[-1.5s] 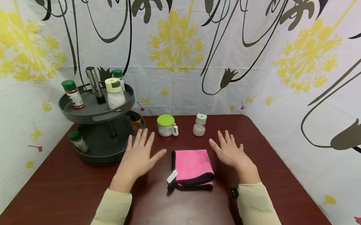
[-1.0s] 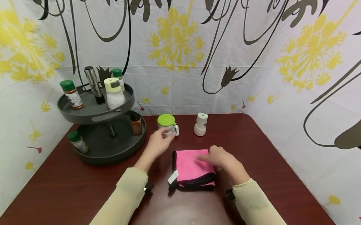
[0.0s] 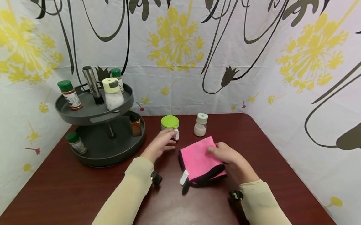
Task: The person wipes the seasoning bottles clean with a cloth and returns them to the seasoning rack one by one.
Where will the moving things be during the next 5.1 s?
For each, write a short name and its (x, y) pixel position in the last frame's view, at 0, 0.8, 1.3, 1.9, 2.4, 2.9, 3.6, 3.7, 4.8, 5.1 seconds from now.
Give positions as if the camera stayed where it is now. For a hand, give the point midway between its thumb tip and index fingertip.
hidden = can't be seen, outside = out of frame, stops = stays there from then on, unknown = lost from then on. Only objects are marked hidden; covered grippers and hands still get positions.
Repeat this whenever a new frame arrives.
seasoning jar with lime green lid: (170, 126) (172, 139) (170, 139) (175, 141) (166, 148) (179, 148) (183, 153) (185, 153) (179, 145) (180, 141)
pink cloth with black trim: (201, 161) (204, 150) (207, 143) (195, 128) (181, 134) (186, 132) (188, 135) (189, 132) (186, 132) (204, 141)
left hand: (178, 132) (170, 148) (168, 144) (171, 146) (172, 148) (185, 144) (189, 152) (189, 152) (183, 141) (181, 140)
right hand: (211, 155) (210, 144) (213, 135) (199, 137) (180, 142) (194, 141) (193, 139) (195, 133) (197, 138) (216, 141)

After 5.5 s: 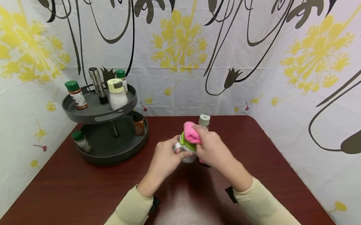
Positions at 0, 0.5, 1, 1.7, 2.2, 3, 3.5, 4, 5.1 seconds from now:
seasoning jar with lime green lid: (187, 148) (174, 143) (181, 152) (185, 150) (175, 140) (179, 145) (184, 155) (172, 130) (189, 133)
pink cloth with black trim: (192, 133) (188, 140) (189, 131) (188, 131) (185, 131) (188, 135) (186, 135) (188, 137) (208, 129)
left hand: (192, 147) (177, 139) (183, 146) (189, 148) (178, 139) (181, 146) (179, 150) (177, 139) (192, 136)
right hand: (201, 135) (198, 145) (191, 136) (194, 137) (193, 137) (197, 140) (192, 141) (186, 149) (204, 127)

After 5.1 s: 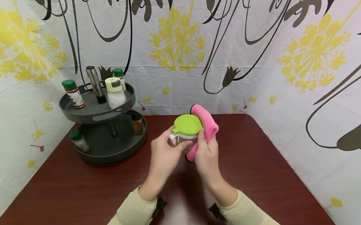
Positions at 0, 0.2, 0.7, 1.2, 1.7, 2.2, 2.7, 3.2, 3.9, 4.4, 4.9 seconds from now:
seasoning jar with lime green lid: (187, 131) (186, 130) (189, 135) (191, 133) (183, 132) (180, 133) (173, 129) (171, 125) (178, 129) (178, 132) (173, 127)
pink cloth with black trim: (206, 128) (204, 130) (206, 123) (211, 126) (204, 128) (200, 131) (196, 135) (193, 136) (200, 129) (200, 128) (194, 136)
left hand: (191, 135) (189, 132) (186, 140) (184, 128) (184, 128) (185, 129) (178, 126) (176, 122) (182, 126) (182, 129) (179, 125)
right hand: (203, 125) (199, 130) (205, 118) (211, 121) (202, 128) (201, 125) (194, 133) (191, 134) (196, 127) (197, 123) (191, 135)

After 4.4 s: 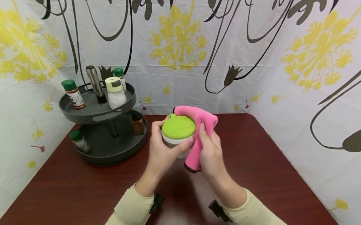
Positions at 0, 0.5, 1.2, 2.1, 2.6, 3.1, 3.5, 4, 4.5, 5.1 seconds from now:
seasoning jar with lime green lid: (179, 133) (174, 128) (183, 138) (191, 133) (186, 134) (181, 132) (185, 135) (169, 126) (182, 135) (168, 127)
pink cloth with black trim: (201, 129) (196, 138) (205, 127) (215, 127) (208, 119) (205, 125) (204, 118) (192, 133) (203, 122) (196, 141)
left hand: (183, 129) (180, 126) (187, 131) (202, 129) (193, 130) (188, 129) (192, 133) (175, 122) (190, 133) (173, 120)
right hand: (199, 124) (193, 136) (202, 121) (219, 134) (209, 114) (205, 123) (204, 115) (194, 129) (200, 113) (201, 126)

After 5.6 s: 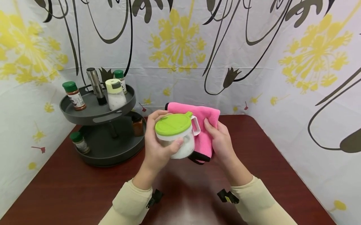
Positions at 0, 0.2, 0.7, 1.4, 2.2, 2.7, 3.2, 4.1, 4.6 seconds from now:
seasoning jar with lime green lid: (175, 134) (176, 135) (175, 128) (173, 132) (174, 118) (184, 128) (167, 119) (180, 130) (176, 125)
pink cloth with black trim: (202, 129) (204, 130) (199, 141) (202, 137) (201, 137) (204, 123) (194, 138) (202, 129) (202, 133)
left hand: (178, 124) (182, 127) (182, 123) (179, 125) (173, 110) (185, 120) (171, 113) (181, 120) (177, 117)
right hand: (204, 119) (206, 121) (200, 124) (201, 121) (204, 126) (197, 114) (194, 123) (197, 117) (200, 118)

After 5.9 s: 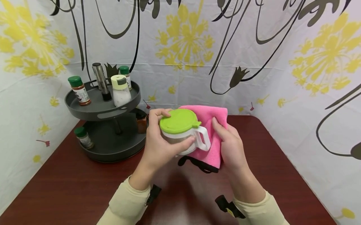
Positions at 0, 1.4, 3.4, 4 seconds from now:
seasoning jar with lime green lid: (180, 130) (182, 120) (193, 123) (187, 120)
pink cloth with black trim: (211, 136) (192, 154) (194, 157) hidden
left hand: (185, 127) (188, 114) (199, 118) (195, 117)
right hand: (211, 119) (200, 130) (198, 133) unknown

